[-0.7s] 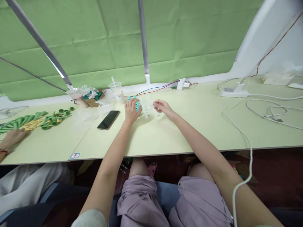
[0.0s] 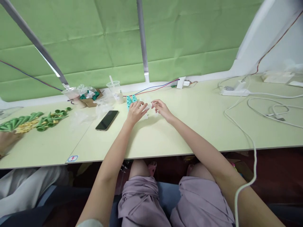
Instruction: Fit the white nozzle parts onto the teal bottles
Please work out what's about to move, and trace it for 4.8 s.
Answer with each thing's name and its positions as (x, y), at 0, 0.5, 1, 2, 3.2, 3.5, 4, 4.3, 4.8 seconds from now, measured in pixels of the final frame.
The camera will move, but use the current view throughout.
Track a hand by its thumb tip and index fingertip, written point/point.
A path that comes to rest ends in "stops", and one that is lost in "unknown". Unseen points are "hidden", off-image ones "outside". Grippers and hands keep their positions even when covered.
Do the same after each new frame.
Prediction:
left hand: (147, 109)/(146, 105) (135, 104)/(135, 100) (135, 103)/(134, 100) (151, 109)/(151, 106) (149, 105)/(151, 104) (149, 105)/(150, 105) (151, 105)/(153, 102) (148, 106)/(147, 106) (149, 106)/(148, 106)

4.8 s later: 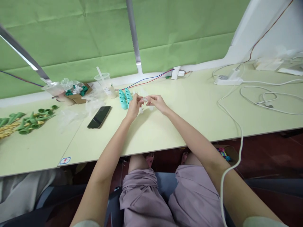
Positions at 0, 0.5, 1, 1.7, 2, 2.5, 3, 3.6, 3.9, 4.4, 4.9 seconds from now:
teal bottle: (131, 108) (131, 108) (131, 108) (131, 107) (128, 99) (136, 101) (142, 102) (143, 103) (143, 103) (138, 100) (130, 101)
translucent white nozzle collar: (145, 100) (156, 90) (166, 96) (160, 95) (157, 95) (151, 95) (149, 99) (149, 101) (149, 101) (144, 98) (130, 94)
left hand: (143, 100)/(142, 100) (142, 98)/(140, 94) (131, 99)/(131, 98) (132, 106)/(128, 103) (126, 95)/(126, 95) (141, 100)/(142, 99) (145, 102)/(144, 99) (148, 104)/(145, 101) (149, 105)/(146, 101) (145, 99)/(143, 98) (131, 93)/(132, 93)
right hand: (145, 98)/(144, 99) (153, 90)/(153, 88) (166, 99)/(163, 93) (168, 90)/(170, 87) (164, 96)/(164, 94) (150, 96)/(152, 92) (148, 101)/(148, 98) (148, 103)/(148, 100) (147, 103)/(148, 101) (146, 97)/(146, 93) (142, 112)/(139, 110)

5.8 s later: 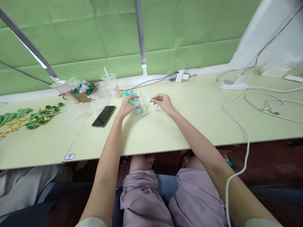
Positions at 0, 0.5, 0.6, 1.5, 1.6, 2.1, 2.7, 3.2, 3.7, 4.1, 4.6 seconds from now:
white nozzle tip: (149, 100) (139, 95) (135, 93) (130, 95) (131, 95) (146, 99) (146, 100) (146, 99) (147, 100) stops
left hand: (142, 106)/(139, 98) (141, 97)/(140, 95) (138, 95)/(137, 93) (133, 96)/(131, 94) (134, 96)/(132, 94) (148, 101)/(147, 100) (148, 101)/(147, 100) (147, 99)/(146, 99) (149, 101)/(147, 100) stops
right hand: (150, 100)/(152, 100) (144, 100)/(145, 100) (145, 99)/(145, 99) (145, 103)/(145, 103) (145, 100)/(144, 101) (148, 96)/(147, 95) (147, 98)/(148, 98) (148, 99)/(149, 99) stops

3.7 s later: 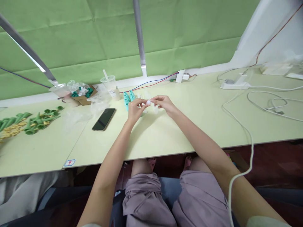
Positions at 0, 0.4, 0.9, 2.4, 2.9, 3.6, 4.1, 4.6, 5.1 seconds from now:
teal bottle: (139, 113) (139, 113) (139, 113) (139, 113) (139, 113) (139, 113) (136, 99) (143, 108) (143, 108)
white nozzle tip: (149, 102) (149, 103) (149, 103) (152, 104) (150, 103) (158, 95) (155, 98) (154, 99) (152, 104)
left hand: (150, 103)/(148, 103) (151, 104)/(149, 103) (151, 104)/(149, 103) (151, 105)/(151, 105) (150, 105)/(149, 103) (138, 111)/(135, 105) (131, 96)/(135, 93) (150, 106)/(148, 107) (151, 107)/(146, 107)
right hand: (151, 101)/(151, 101) (150, 103)/(151, 101) (151, 101)/(151, 101) (154, 108)/(150, 100) (151, 102)/(152, 99) (158, 92)/(156, 92) (155, 96)/(154, 95) (152, 100)/(153, 98) (153, 104)/(153, 102)

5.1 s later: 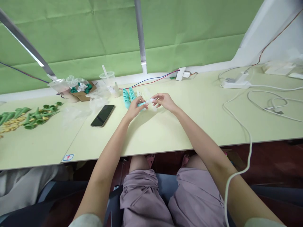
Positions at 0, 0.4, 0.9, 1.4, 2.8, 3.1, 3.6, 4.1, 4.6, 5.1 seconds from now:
teal bottle: (142, 105) (143, 106) (144, 106) (143, 105) (178, 92) (184, 90) (191, 92) stops
translucent white nozzle collar: (147, 103) (149, 105) (150, 105) (148, 101) hidden hidden (195, 87) stops
white nozzle tip: (151, 101) (153, 104) (153, 104) (152, 99) hidden hidden (196, 84) stops
translucent white nozzle collar: hidden hidden hidden hidden (156, 109) (156, 109) (156, 109) (151, 108) (146, 108) (147, 98)
left hand: (149, 104)/(144, 104) (151, 107)/(148, 107) (151, 106)/(148, 107) (151, 105)/(147, 102) (126, 97)/(121, 94) (128, 99)/(122, 95) (129, 100)/(125, 96) (131, 100)/(127, 95) (133, 100)/(134, 97) (144, 104)/(143, 99)
right hand: (151, 101)/(151, 99) (152, 105)/(153, 103) (151, 106)/(153, 103) (150, 102)/(151, 97) (177, 90)/(178, 89) (183, 90)/(185, 89) (186, 96)/(195, 89) (148, 104)/(146, 101) (146, 107)/(146, 108) (147, 95)/(149, 99)

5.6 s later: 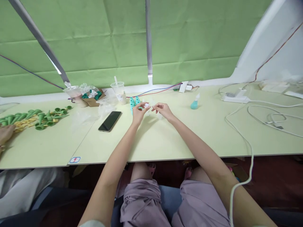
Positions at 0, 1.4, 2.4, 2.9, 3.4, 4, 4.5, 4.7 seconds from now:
translucent white nozzle collar: (147, 105) (151, 109) (153, 108) stops
left hand: (150, 106)/(148, 103) (152, 110)/(151, 108) stops
right hand: (153, 106)/(154, 109) (151, 108)/(153, 106) (155, 109)/(155, 108) stops

